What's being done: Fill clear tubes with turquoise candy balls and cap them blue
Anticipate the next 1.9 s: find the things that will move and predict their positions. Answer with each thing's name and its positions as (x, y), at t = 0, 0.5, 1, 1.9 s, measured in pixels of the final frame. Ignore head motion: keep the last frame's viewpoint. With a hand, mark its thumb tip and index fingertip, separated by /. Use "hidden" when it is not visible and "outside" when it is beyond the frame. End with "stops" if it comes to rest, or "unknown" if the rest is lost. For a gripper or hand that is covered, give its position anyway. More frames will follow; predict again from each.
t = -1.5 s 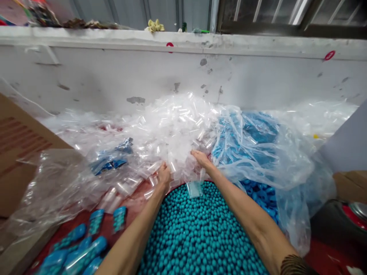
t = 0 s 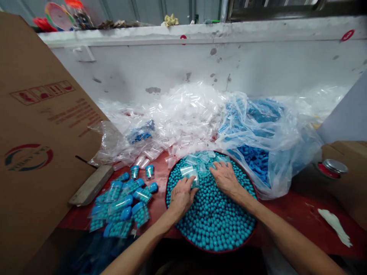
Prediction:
clear plastic tube: (193, 180) (195, 183) (206, 189) (207, 212)
left hand: (197, 187)/(196, 177) (198, 185)/(196, 177) (208, 194)/(213, 186) (192, 213)/(195, 210)
right hand: (214, 173)/(209, 171) (203, 187)/(194, 175) (209, 189)/(204, 185) (221, 215)/(215, 213)

